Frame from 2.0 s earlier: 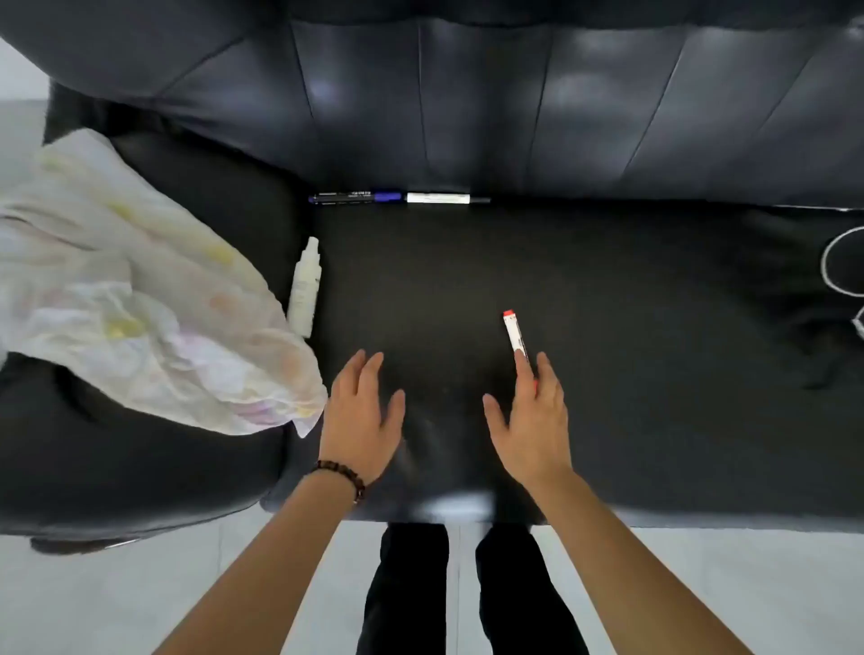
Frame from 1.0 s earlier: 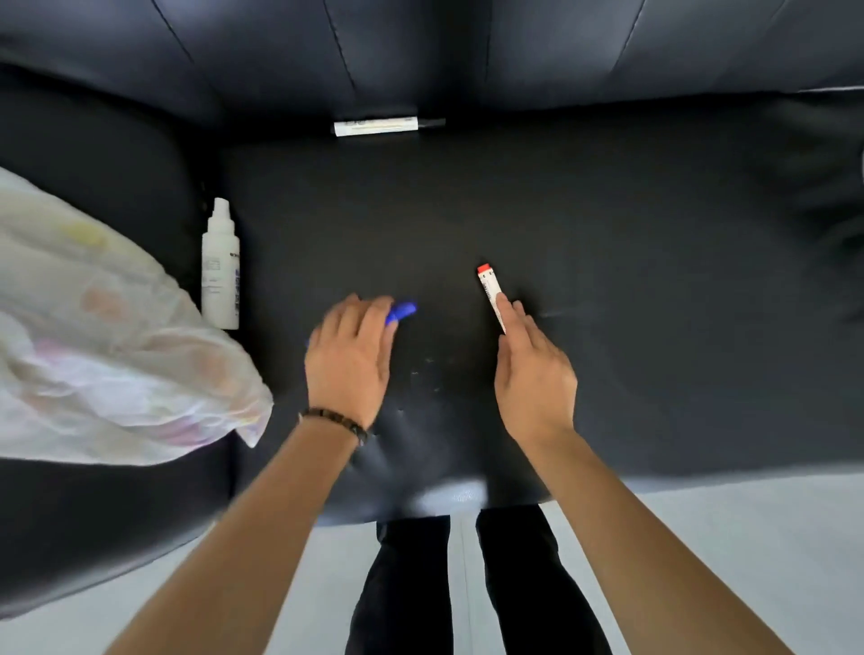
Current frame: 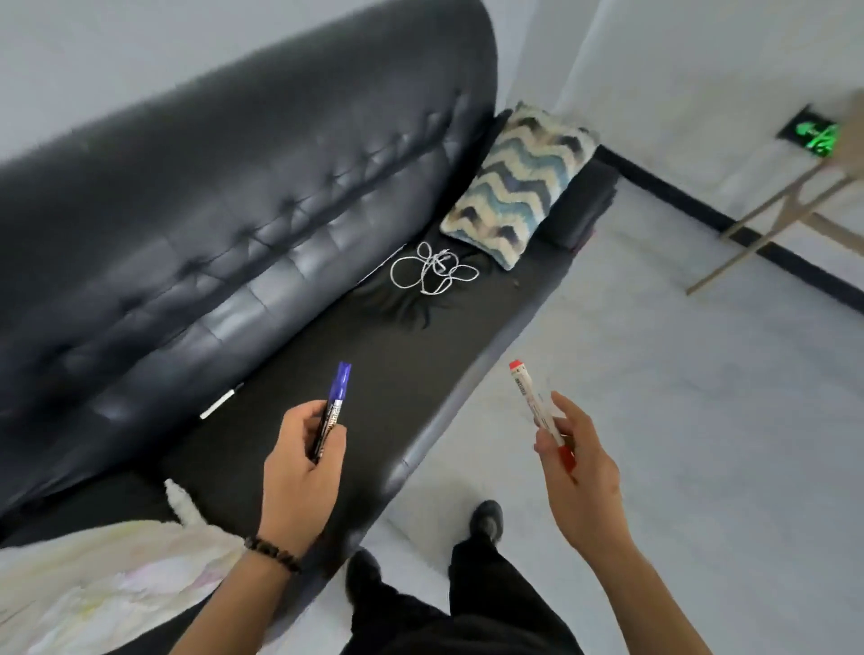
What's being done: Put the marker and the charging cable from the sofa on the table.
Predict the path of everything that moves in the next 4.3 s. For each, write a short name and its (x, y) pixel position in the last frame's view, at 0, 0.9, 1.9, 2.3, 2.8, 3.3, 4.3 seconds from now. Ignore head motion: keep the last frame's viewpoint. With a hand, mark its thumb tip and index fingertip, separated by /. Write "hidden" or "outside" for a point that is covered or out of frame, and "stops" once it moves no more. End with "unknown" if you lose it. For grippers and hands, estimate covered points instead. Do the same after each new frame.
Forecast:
blue-capped marker: (331, 411) outside outside outside outside outside outside
white marker with red cap: (540, 412) outside outside outside outside outside outside
left hand: (340, 428)/(335, 406) outside outside outside outside outside outside
right hand: (544, 436)/(547, 401) outside outside outside outside outside outside

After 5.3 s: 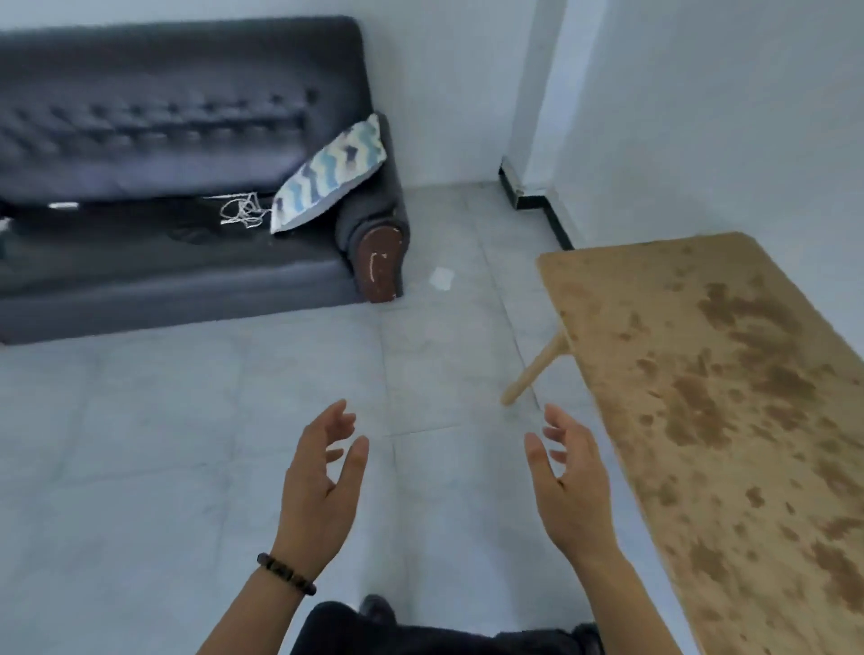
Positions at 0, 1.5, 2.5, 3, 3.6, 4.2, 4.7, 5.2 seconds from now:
tangled white charging cable: (244, 211) (244, 211) (244, 211) (237, 222) (201, 228) (109, 131) (106, 111) (171, 206)
left hand: (361, 442)/(347, 404) outside (191, 207)/(193, 202) (238, 214)/(256, 200) (201, 214)/(199, 216) (89, 113)/(94, 110) (81, 77)/(87, 68) (139, 170)/(157, 152)
right hand: (531, 436)/(544, 405) (60, 126)/(69, 112) (221, 215)/(248, 211) (207, 235)/(225, 238) (217, 229)/(221, 231) (121, 118)/(122, 115) (57, 122)/(64, 111) (77, 274)/(90, 256)

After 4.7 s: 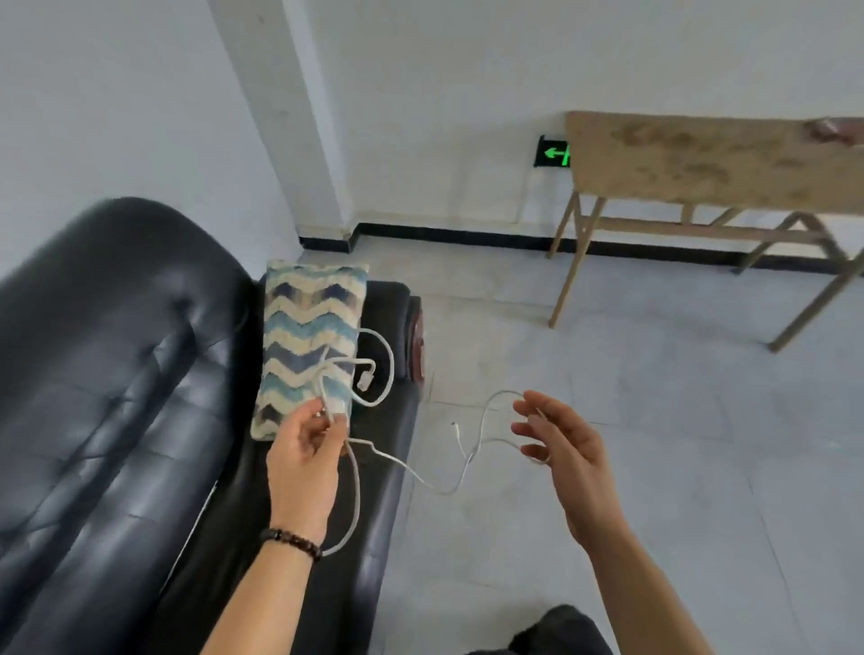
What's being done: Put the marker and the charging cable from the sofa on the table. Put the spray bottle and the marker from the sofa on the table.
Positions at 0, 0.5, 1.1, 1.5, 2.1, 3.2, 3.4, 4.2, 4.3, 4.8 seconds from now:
tangled white charging cable: (378, 425) (661, 326) (832, 189) outside outside (857, 147) (857, 147) (857, 147) (857, 147) hidden
left hand: (344, 416)/(333, 398) (677, 307)/(659, 279) (841, 150)/(845, 165) outside outside outside/(843, 153) outside outside outside outside
right hand: (534, 418)/(520, 400) outside/(863, 324) outside outside outside outside outside outside outside outside

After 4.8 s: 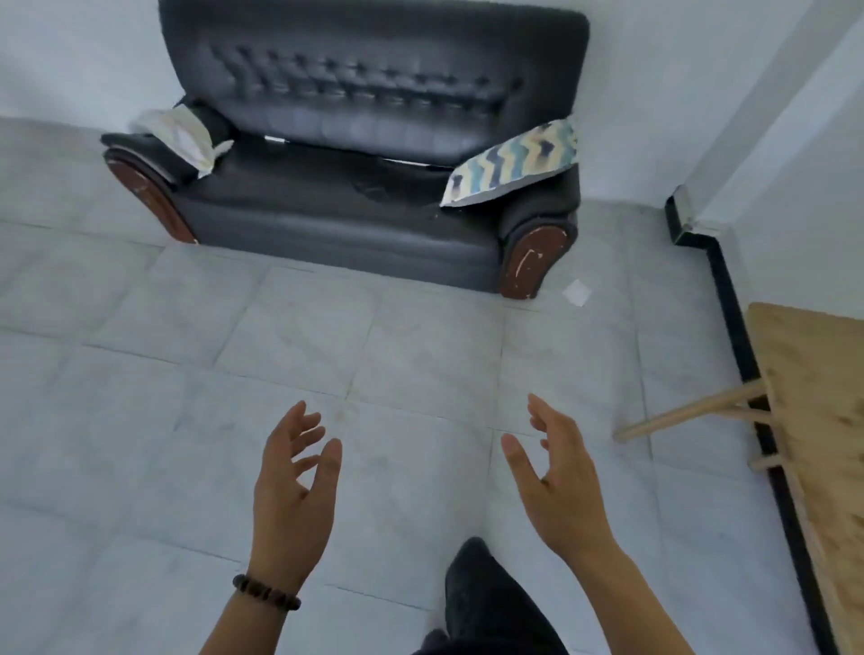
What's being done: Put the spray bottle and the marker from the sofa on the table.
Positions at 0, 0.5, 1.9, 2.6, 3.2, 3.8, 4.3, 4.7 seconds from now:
white marker with black cap: (277, 139) (277, 139) (277, 139) (277, 139) (271, 140) (271, 148) (271, 154) (270, 160)
small white spray bottle: (221, 149) (221, 149) (221, 149) (221, 149) (227, 149) (231, 151) (235, 157) (235, 161)
left hand: (333, 443)/(309, 403) (203, 204)/(187, 189) (175, 2)/outside (211, 111)/(209, 109) (232, 152)/(223, 147) (227, 154)/(226, 147) (231, 160)/(232, 152) (231, 164)/(232, 156)
right hand: (510, 440)/(529, 396) (307, 199)/(321, 185) (221, 13)/(231, 9) (232, 107)/(244, 106) (259, 144)/(273, 139) (264, 146)/(272, 146) (265, 155)/(274, 151) (266, 159)/(272, 157)

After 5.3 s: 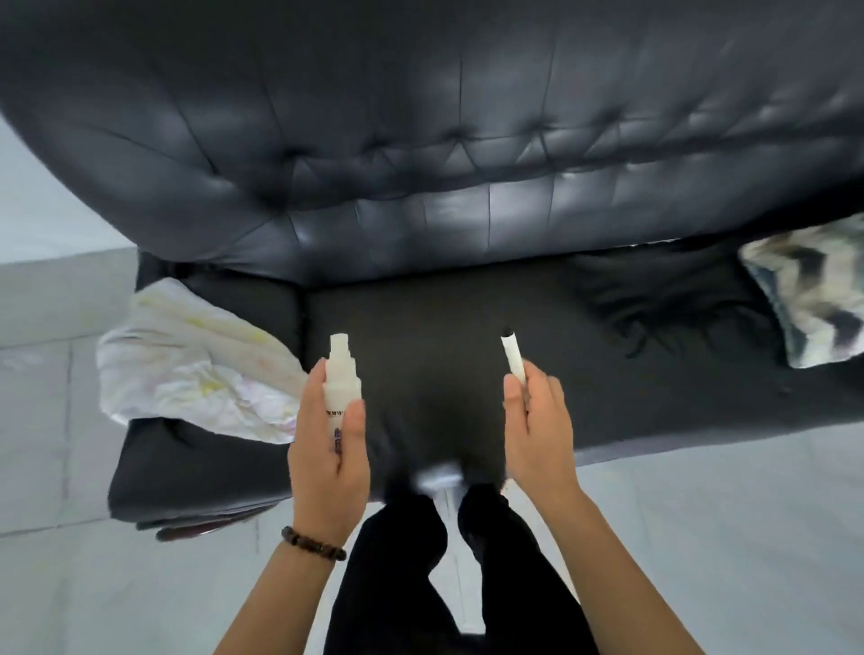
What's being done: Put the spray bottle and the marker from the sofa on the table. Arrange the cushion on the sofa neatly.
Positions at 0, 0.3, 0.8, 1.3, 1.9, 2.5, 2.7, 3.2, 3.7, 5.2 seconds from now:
white marker with black cap: (517, 370) (675, 421) outside hidden hidden hidden hidden hidden outside hidden
small white spray bottle: (342, 392) (25, 566) hidden hidden hidden hidden hidden hidden outside hidden
left hand: (356, 404)/(328, 362) (218, 434)/(149, 297) outside unknown
right hand: (514, 380)/(508, 365) (663, 464)/(674, 400) outside unknown

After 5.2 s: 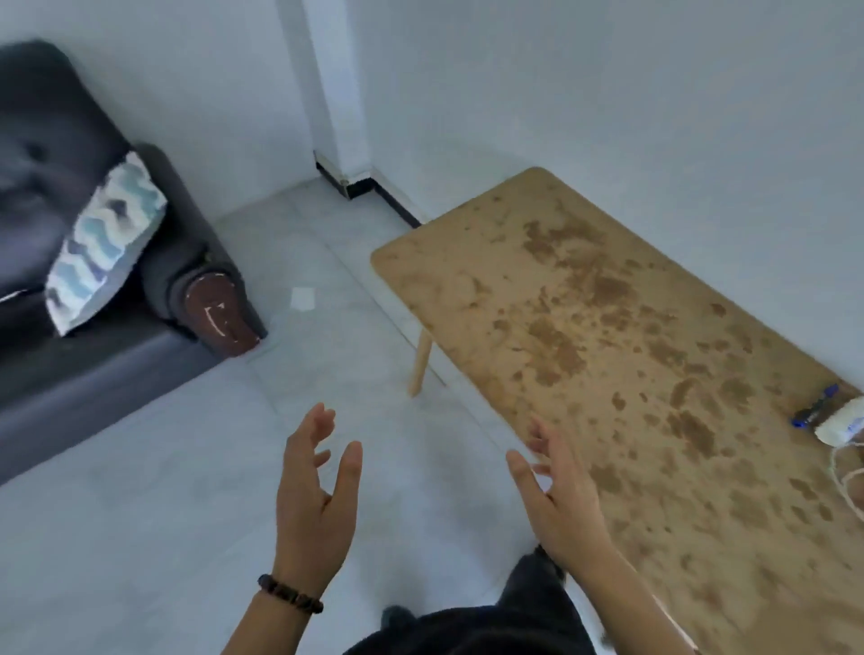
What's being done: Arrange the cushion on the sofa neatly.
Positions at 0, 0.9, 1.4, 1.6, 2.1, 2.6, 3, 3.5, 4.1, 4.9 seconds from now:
zigzag-patterned cushion: (105, 243) (105, 243) (105, 243) (105, 243) (105, 243) (111, 231) (21, 251) outside outside outside
left hand: (353, 448)/(328, 404) outside outside outside outside (70, 255)/(58, 262) outside outside outside outside
right hand: (513, 454)/(527, 415) (89, 211)/(87, 198) outside outside outside (80, 234)/(95, 207) (18, 236)/(42, 231) outside/(0, 266) outside outside

